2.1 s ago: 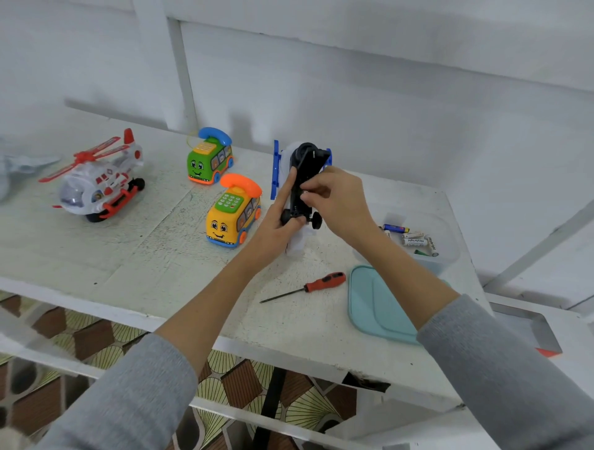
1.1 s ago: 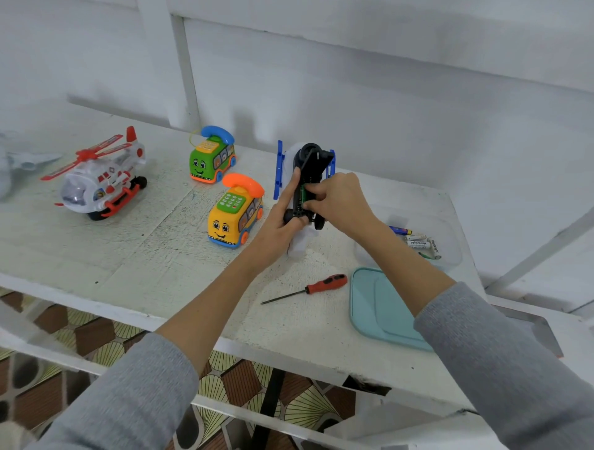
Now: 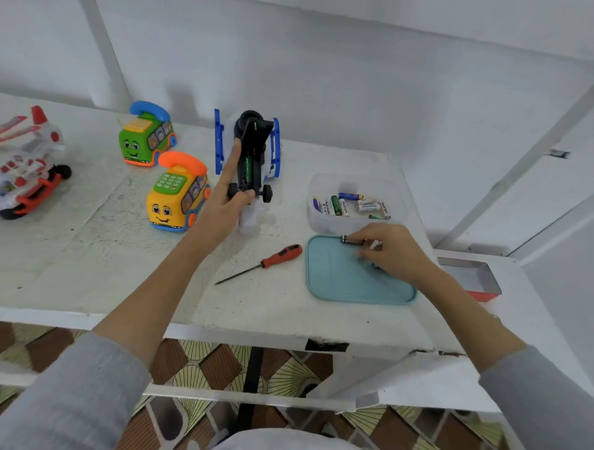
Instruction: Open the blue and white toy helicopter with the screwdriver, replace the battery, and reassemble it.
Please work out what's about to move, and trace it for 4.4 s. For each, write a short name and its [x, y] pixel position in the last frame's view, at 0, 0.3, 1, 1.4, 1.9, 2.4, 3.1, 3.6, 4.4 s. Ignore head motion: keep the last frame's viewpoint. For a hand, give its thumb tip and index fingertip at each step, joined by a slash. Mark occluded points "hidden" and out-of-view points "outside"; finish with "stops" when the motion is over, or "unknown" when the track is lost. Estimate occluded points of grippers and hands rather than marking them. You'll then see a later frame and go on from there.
white battery: [375, 245] [363, 254] [321, 213] [248, 169] [247, 165] [244, 160] [243, 162] [251, 166] [248, 166]
black battery: [384, 265] [384, 265] [384, 265] [384, 265] [384, 265] [384, 265] [384, 265] [384, 265] [361, 234]
left hand: [249, 192]/[239, 142] [247, 191]/[235, 140] [245, 192]/[229, 141] [245, 194]/[228, 146] [247, 192]/[232, 142] [246, 191]/[229, 142] [247, 190]/[229, 138] stops
right hand: [360, 253]/[348, 238] [373, 264]/[358, 251] [327, 203]/[319, 194] [267, 170]/[260, 161] [254, 172]/[246, 162] [248, 172]/[240, 164] [259, 176]/[244, 158] [388, 255]/[375, 248] [362, 241]/[351, 233]

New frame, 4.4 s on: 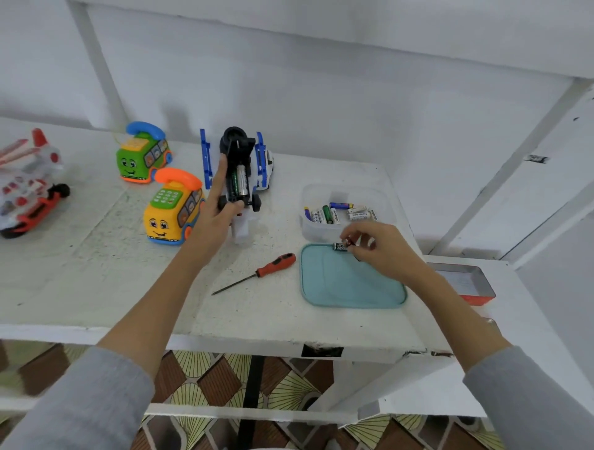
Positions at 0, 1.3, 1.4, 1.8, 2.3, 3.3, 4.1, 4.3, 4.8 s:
blue and white toy helicopter: [236, 170] [236, 164] [235, 165] [232, 164] [237, 166] [233, 164] [235, 166] [235, 165] [230, 159]
black battery: [351, 241] [234, 183] [232, 183] [230, 185] [233, 179] hidden hidden hidden hidden
left hand: [239, 202]/[227, 154] [238, 205]/[227, 156] [237, 206]/[225, 157] [235, 206]/[221, 158] [237, 205]/[225, 158] [246, 196]/[219, 157] [235, 204]/[221, 159] [238, 198]/[219, 158] [250, 192]/[212, 147]
right hand: [353, 248]/[342, 241] [235, 175]/[235, 164] [233, 178]/[233, 166] [233, 180]/[233, 173] [259, 133]/[254, 124] [251, 188]/[247, 184] [252, 194]/[244, 189] [253, 192]/[243, 188] [275, 255]/[270, 242]

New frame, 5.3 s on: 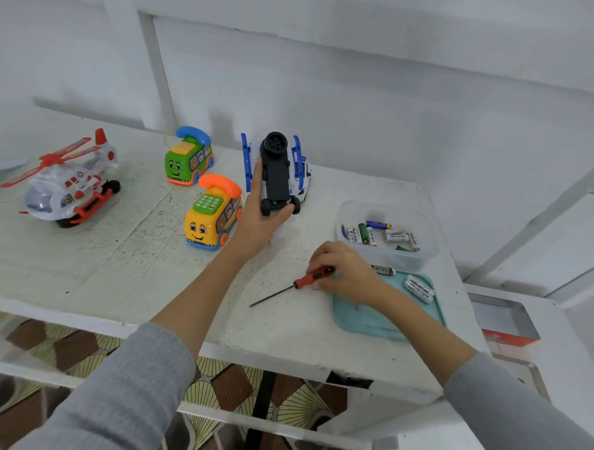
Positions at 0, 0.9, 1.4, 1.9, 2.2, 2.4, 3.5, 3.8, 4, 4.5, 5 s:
red-handled screwdriver: [300, 283] [331, 203] [310, 183] [313, 183] [314, 186] [312, 183] [312, 182] [313, 183] [313, 181] stops
right hand: [313, 284]/[307, 274] [333, 203]/[328, 198] [331, 179]/[320, 173] [317, 169]/[325, 168] [328, 184]/[327, 177] [312, 176]/[323, 168] [318, 173]/[327, 166] [318, 177]/[326, 169] [321, 178]/[323, 163] [322, 171]/[314, 167] [308, 160]/[323, 151]

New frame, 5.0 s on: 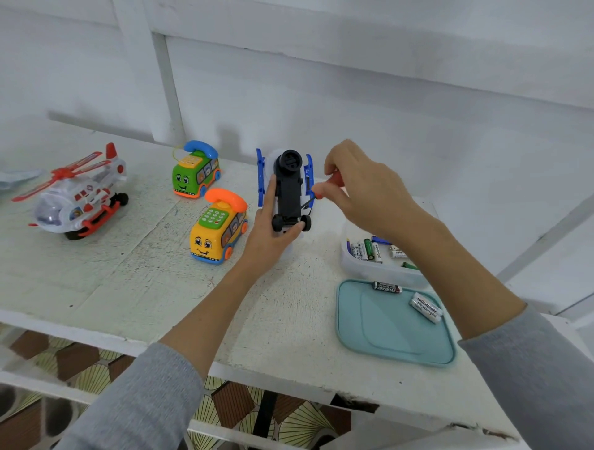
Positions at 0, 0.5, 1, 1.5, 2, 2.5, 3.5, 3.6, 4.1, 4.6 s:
blue and white toy helicopter: [288, 189] [286, 188] [284, 188] [289, 190] [289, 190] [285, 162] [132, 75] [100, 63] [3, 42] [8, 59]
red-handled screwdriver: [317, 195] [321, 201] [344, 204] [311, 290] [304, 299] [302, 297] [302, 297] [302, 297] hidden hidden
left hand: [304, 222]/[276, 175] [303, 220]/[275, 174] [302, 221]/[272, 175] [298, 224]/[276, 177] [299, 226]/[276, 177] [296, 204]/[274, 145] [168, 137]/[110, 56] [142, 126]/[84, 44] [28, 77]/[23, 44] [13, 75]/[28, 67]
right hand: [314, 178]/[329, 169] [322, 195]/[331, 190] [347, 200]/[351, 194] [315, 290]/[310, 282] [309, 300]/[303, 291] [318, 245]/[313, 234] [173, 86]/[192, 47] [135, 72]/[156, 34] [34, 46]/[51, 34] [55, 67]/[49, 74]

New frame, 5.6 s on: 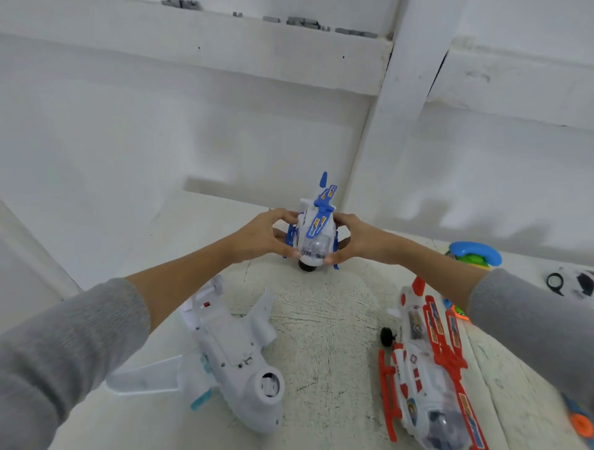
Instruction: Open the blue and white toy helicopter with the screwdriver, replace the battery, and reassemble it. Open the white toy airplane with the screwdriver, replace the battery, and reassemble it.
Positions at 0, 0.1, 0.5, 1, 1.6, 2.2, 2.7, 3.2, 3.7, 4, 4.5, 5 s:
white toy airplane: [230, 353] [230, 353] [230, 353] [230, 353] [232, 346] [231, 302] [409, 218] outside outside outside outside outside
left hand: [298, 258]/[298, 231] [298, 262]/[298, 233] [297, 263]/[302, 224] [244, 227]/[244, 203] [164, 363]/[154, 326] [149, 345]/[158, 315] [388, 236]/[356, 154] outside outside outside outside outside
right hand: [324, 261]/[319, 225] [322, 268]/[323, 225] [321, 268]/[324, 226] [307, 241]/[311, 217] [241, 370]/[211, 320] [234, 345]/[212, 281] [418, 237]/[423, 170] outside outside outside outside outside

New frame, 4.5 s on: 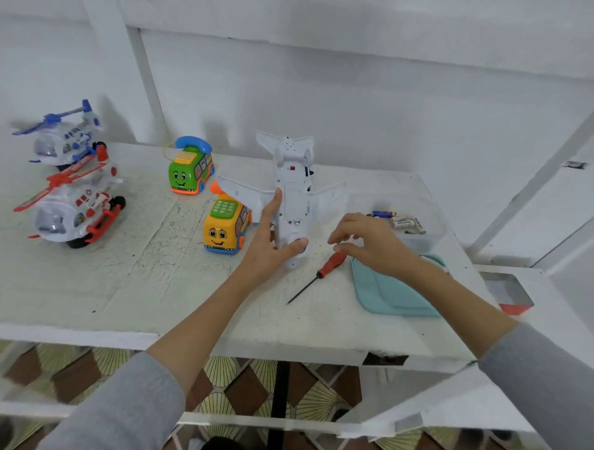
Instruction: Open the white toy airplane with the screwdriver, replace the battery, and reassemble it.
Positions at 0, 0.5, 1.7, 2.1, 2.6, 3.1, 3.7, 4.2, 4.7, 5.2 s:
red-handled screwdriver: [322, 273] [327, 274] [335, 239] [336, 229] [334, 223] [330, 225] [331, 231] [325, 222] [329, 227] [330, 235]
white toy airplane: [293, 199] [285, 209] [288, 208] [291, 205] [292, 205] [288, 206] stops
left hand: [312, 238]/[285, 186] [298, 246]/[277, 202] [306, 250]/[281, 204] [309, 250]/[285, 205] [308, 250]/[286, 206] [304, 247]/[282, 205] [306, 244]/[276, 200] stops
right hand: [335, 246]/[328, 240] [332, 273]/[325, 265] [344, 244]/[339, 244] [340, 209]/[339, 220] [341, 230]/[333, 214] [326, 208]/[336, 214] [330, 228]/[336, 229] [323, 223]/[323, 212] [326, 215]/[333, 222] [327, 233]/[318, 229]

